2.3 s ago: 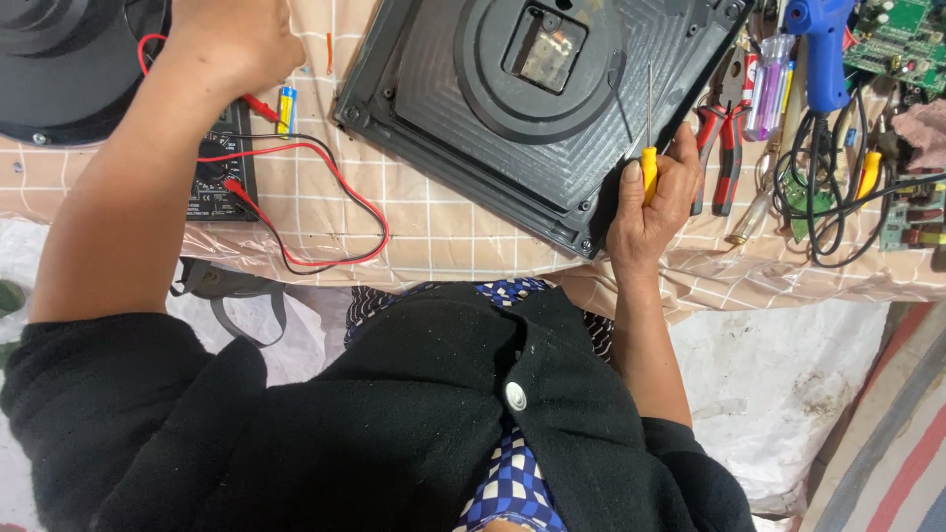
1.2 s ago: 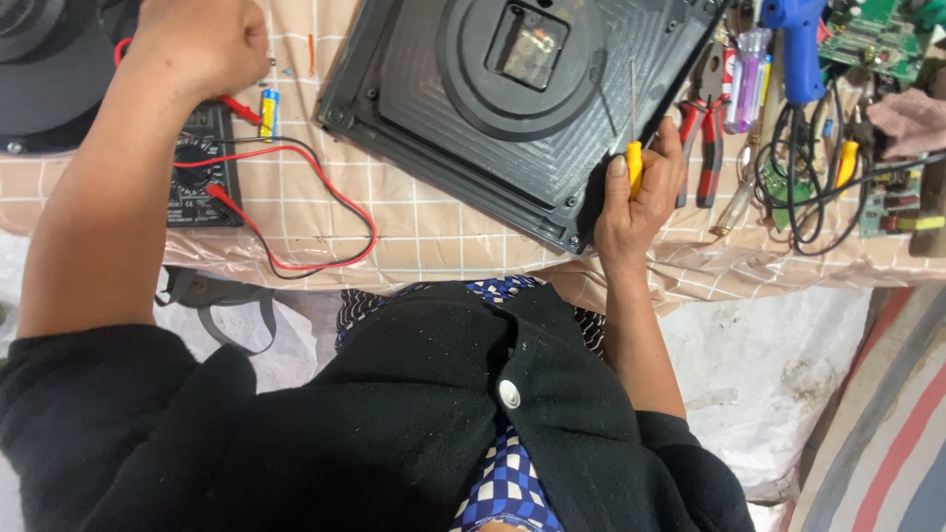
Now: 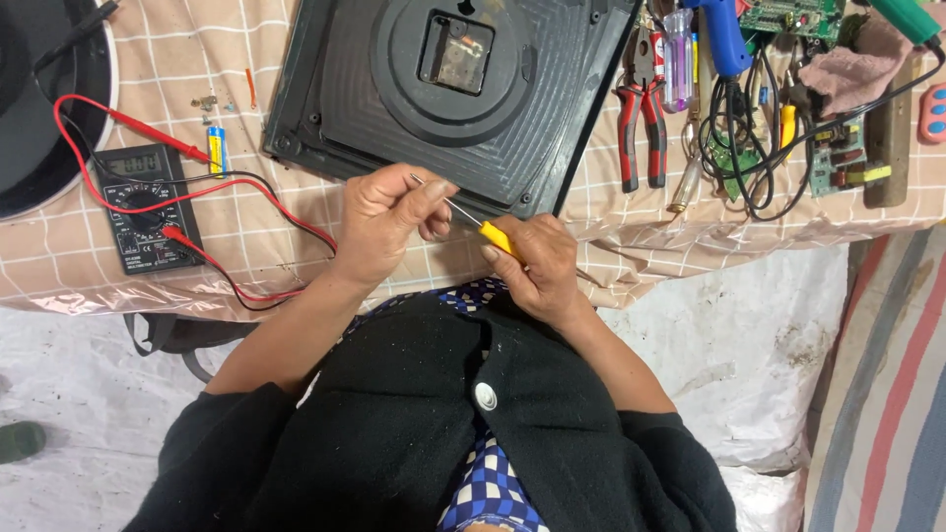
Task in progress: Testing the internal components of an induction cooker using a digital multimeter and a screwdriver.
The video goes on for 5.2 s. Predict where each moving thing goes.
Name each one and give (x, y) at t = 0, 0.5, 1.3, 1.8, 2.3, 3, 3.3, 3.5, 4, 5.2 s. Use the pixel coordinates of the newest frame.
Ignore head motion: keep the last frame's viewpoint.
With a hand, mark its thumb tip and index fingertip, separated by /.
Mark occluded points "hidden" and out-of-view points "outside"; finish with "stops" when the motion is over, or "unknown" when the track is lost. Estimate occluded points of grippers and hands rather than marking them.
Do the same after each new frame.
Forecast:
black square plastic casing: (452, 62) (452, 62) (452, 62) (451, 55) (450, 45) (465, 36) (470, 40) (471, 38) (471, 41) (479, 62)
yellow and red screwdriver: (483, 228) (493, 228) (607, 112) (586, 110) (592, 102) (588, 113) (588, 108) (586, 102) (608, 121) (555, 191)
left hand: (443, 186)/(447, 194) (467, 203)/(481, 197) (359, 214)/(365, 198) (351, 205)/(369, 191) (368, 176)/(363, 174) (380, 129)/(365, 79) (370, 108)/(352, 51) (383, 108)/(349, 38) (381, 112)/(346, 40) (388, 125)/(337, 42)
right hand: (482, 248)/(486, 223) (491, 248)/(495, 224) (586, 126)/(590, 121) (592, 137)/(595, 130) (600, 127)/(603, 121) (592, 136)/(596, 128) (591, 132)/(596, 124) (592, 126)/(595, 115) (601, 141)/(608, 110) (562, 206)/(562, 192)

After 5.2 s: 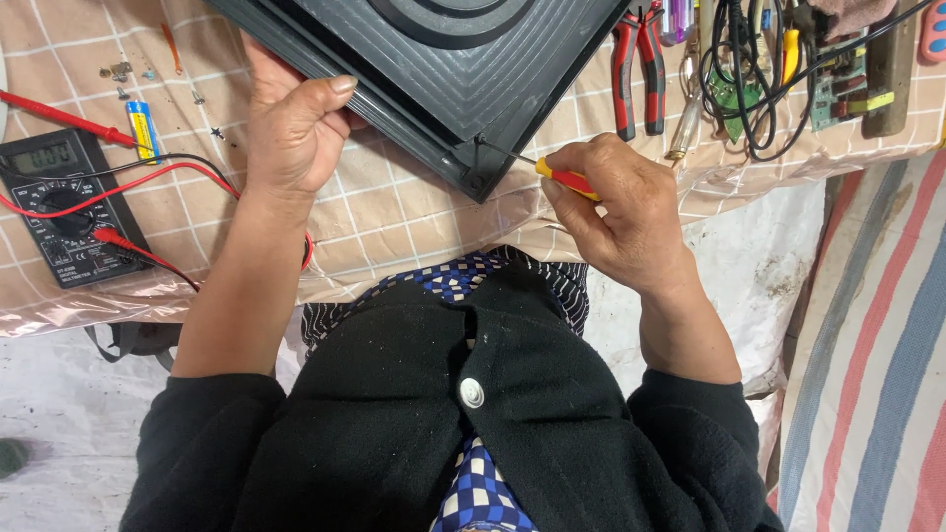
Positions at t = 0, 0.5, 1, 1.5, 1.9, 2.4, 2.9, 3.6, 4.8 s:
black square plastic casing: (443, 12) (443, 14) (444, 13) (445, 12) outside outside outside (505, 9) (501, 21)
yellow and red screwdriver: (541, 167) (529, 154) (562, 135) (588, 121) (553, 112) (632, 36) outside (695, 12) (683, 21)
left hand: (345, 96)/outside (345, 95)/outside (340, 91)/outside (337, 79)/outside (327, 79)/outside (312, 96)/outside (313, 97)/(283, 25) (271, 61)/(260, 9) (275, 49)/(271, 24)
right hand: (549, 183)/(549, 168) (533, 153)/(554, 158) (569, 131)/(589, 125) (614, 127)/(615, 102) (589, 117)/(574, 111) (655, 54)/(656, 36) (695, 33)/(683, 10) (725, 41)/(709, 26) (715, 51)/(706, 39)

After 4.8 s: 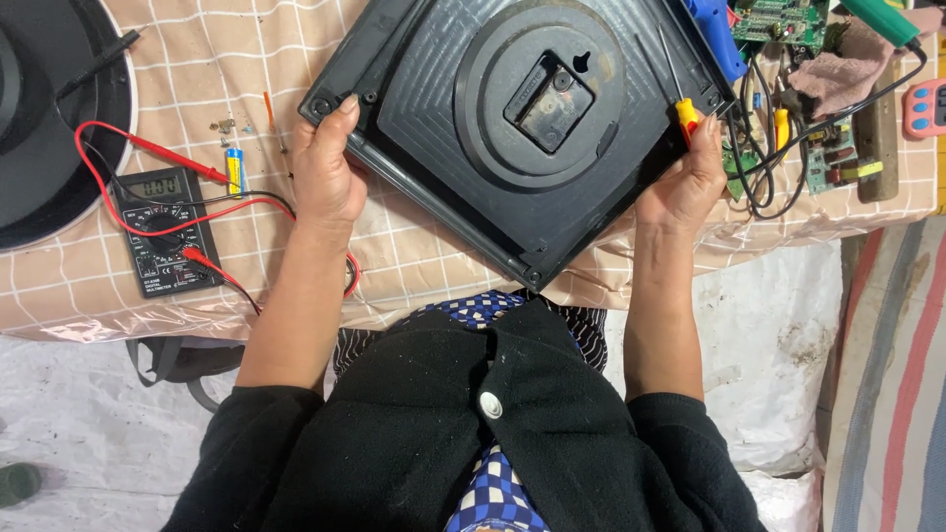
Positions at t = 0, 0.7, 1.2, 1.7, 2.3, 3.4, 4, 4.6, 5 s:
black square plastic casing: (529, 96) (522, 99) (512, 95) (478, 79) (476, 74) (459, 71) (463, 81) stops
yellow and red screwdriver: (681, 100) (674, 104) (671, 96) (624, 48) (613, 14) (597, 2) (615, 12) (435, 208) (238, 106)
left hand: (349, 112)/(348, 94) (365, 104)/(342, 90) (348, 103)/(326, 95) (302, 108)/(295, 98) (341, 172)/(351, 158) (337, 207)/(346, 196) (364, 236)/(378, 228) (426, 228)/(436, 201) (236, 120)/(235, 109)
right hand: (710, 124)/(703, 115) (712, 128)/(693, 122) (708, 118)/(687, 114) (653, 64)/(648, 68) (646, 21)/(639, 29) (623, 4)/(616, 10) (638, 6)/outside (449, 210)/(442, 192) (520, 185)/(517, 151)

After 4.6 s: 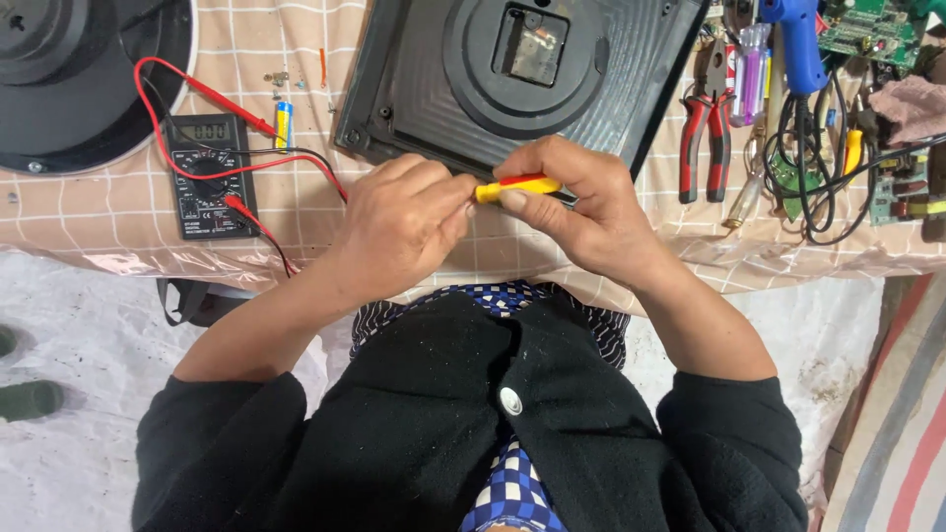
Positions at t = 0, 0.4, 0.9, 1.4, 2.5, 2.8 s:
yellow and red screwdriver: (482, 192) (286, 61) (289, 56) (312, 65) stops
red test probe: (232, 108) (232, 108) (232, 108) (232, 108) (186, 64) (261, 113)
left hand: (470, 211)/(482, 185) (283, 76)/(283, 64) (277, 65)/(264, 69) (269, 68)/(265, 75) (282, 113)/(264, 111) (237, 104)/(243, 85)
right hand: (501, 196)/(495, 176) (570, 179)/(571, 144) (587, 212)/(589, 193) (578, 233)/(579, 215) (564, 242)/(607, 184) (571, 238)/(613, 179)

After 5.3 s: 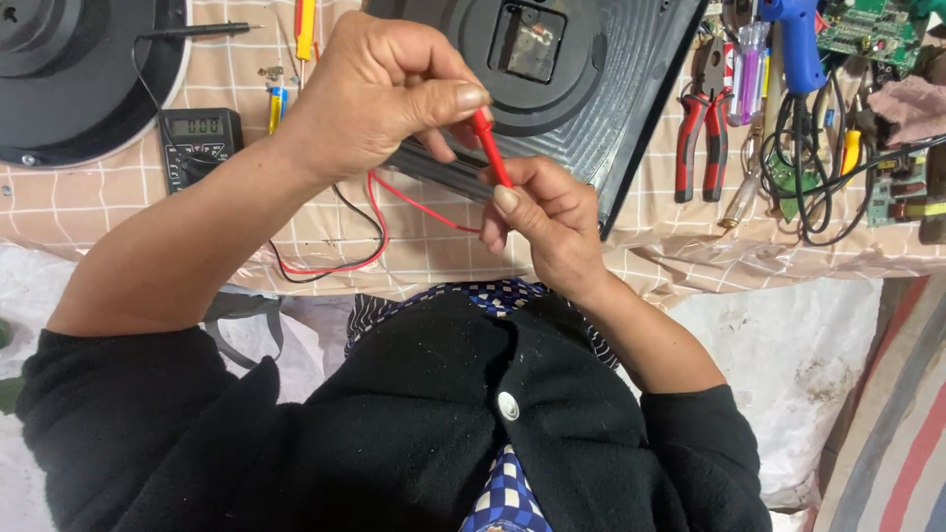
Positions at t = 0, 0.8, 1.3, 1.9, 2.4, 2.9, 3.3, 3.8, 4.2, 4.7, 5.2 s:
black digital multimeter: (203, 157) (203, 157) (203, 157) (203, 157) (203, 157) (210, 168) (216, 163) (203, 164) (172, 156) (289, 84) (326, 6)
red test probe: (489, 145) (815, 198) (777, 139) (592, 99) (593, 104) (683, 111) (674, 150) (615, 166) (604, 136) (585, 105) (546, 83)
black test probe: (201, 30) hidden hidden (287, 87) (583, 153) (674, 174) (652, 206) (625, 205) (626, 157) (611, 97) (576, 60)
left hand: (477, 95)/(474, 97) (139, 89)/(120, 75) unknown
right hand: (501, 194)/(487, 178) (823, 201)/(816, 157) (732, 197)/(780, 157) (583, 177)/(592, 131) (582, 193)/(594, 132) (692, 209)/(705, 159) (649, 227)/(670, 190) (615, 215)/(633, 189) (629, 169)/(634, 158) (628, 119)/(627, 109) (583, 70)/(580, 46)

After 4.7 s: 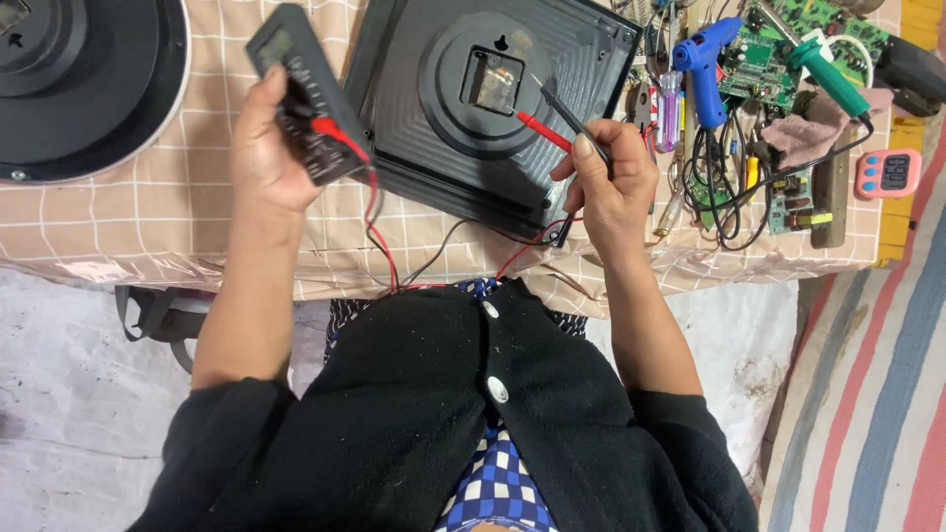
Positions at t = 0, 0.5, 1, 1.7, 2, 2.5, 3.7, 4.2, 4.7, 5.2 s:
black digital multimeter: (307, 96) (351, 34) (351, 48) (359, 68) (369, 67) (380, 74) (388, 78) stops
red test probe: (548, 133) (516, 114) (513, 113) (507, 105) stops
black test probe: (573, 123) (544, 93) (532, 85) (528, 70) (527, 66) (520, 68) stops
left hand: (282, 76)/(302, 67) outside (258, 16)/outside (295, 31)/(362, 4) (305, 31)/(372, 6) (312, 38)/(385, 10) (325, 40)/(398, 19) stops
right hand: (584, 144)/(582, 137) (547, 105)/(542, 87) (542, 97)/(529, 83) (537, 79)/(524, 63) (538, 74)/(523, 60) (528, 81)/(517, 65) stops

